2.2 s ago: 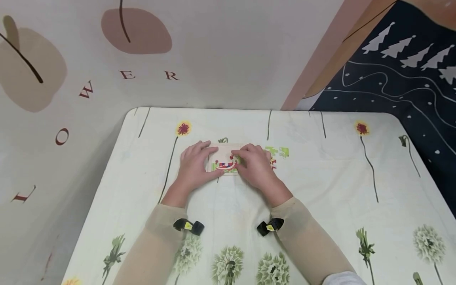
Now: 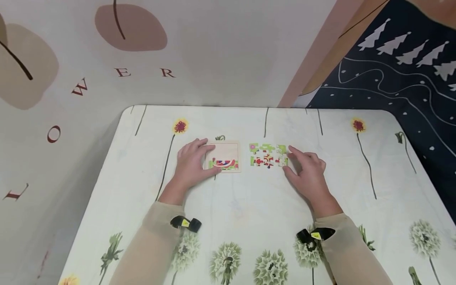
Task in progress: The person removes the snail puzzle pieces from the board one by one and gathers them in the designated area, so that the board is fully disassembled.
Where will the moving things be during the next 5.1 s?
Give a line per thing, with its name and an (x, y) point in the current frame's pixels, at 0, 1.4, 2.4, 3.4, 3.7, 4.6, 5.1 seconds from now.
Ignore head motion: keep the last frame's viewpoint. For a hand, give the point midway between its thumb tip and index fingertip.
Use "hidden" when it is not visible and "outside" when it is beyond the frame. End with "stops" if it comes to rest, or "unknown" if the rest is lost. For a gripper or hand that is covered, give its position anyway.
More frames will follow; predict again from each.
green puzzle corner piece: (213, 164) (213, 164) (213, 165) (212, 166) (214, 165) (256, 173) (256, 173)
right hand: (282, 157) (225, 165) (205, 163) (204, 164) (206, 164) (248, 173) (249, 171)

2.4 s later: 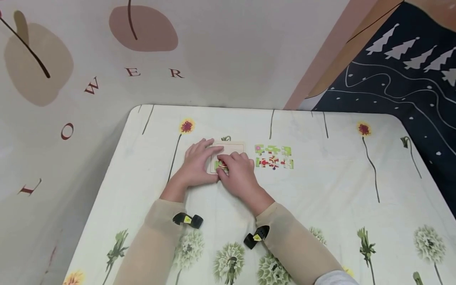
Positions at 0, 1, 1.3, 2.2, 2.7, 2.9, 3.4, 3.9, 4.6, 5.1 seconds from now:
green puzzle corner piece: (219, 165) (218, 166) (221, 165) (262, 174) stops
right hand: (211, 163) (210, 164) (212, 163) (253, 174) (255, 172) (251, 171) (239, 168) (226, 165) (223, 166) (223, 167)

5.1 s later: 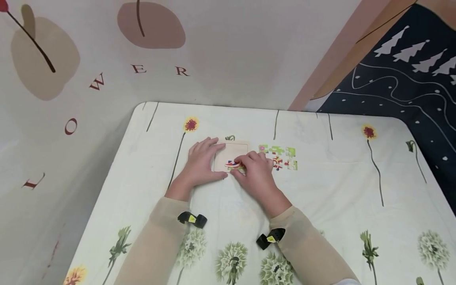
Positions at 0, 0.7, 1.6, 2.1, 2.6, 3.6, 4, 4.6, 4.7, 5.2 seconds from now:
red and purple striped puzzle piece: (234, 165) (233, 166) (236, 165) (247, 167) (275, 172) stops
right hand: (227, 166) (226, 166) (231, 165) (245, 168) (271, 175) (267, 167) (247, 166) (233, 165) stops

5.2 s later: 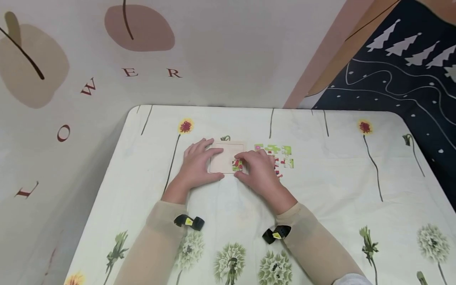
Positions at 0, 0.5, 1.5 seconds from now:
green and red puzzle corner piece: (237, 165) (241, 162) (285, 173)
right hand: (229, 166) (233, 164) (279, 173)

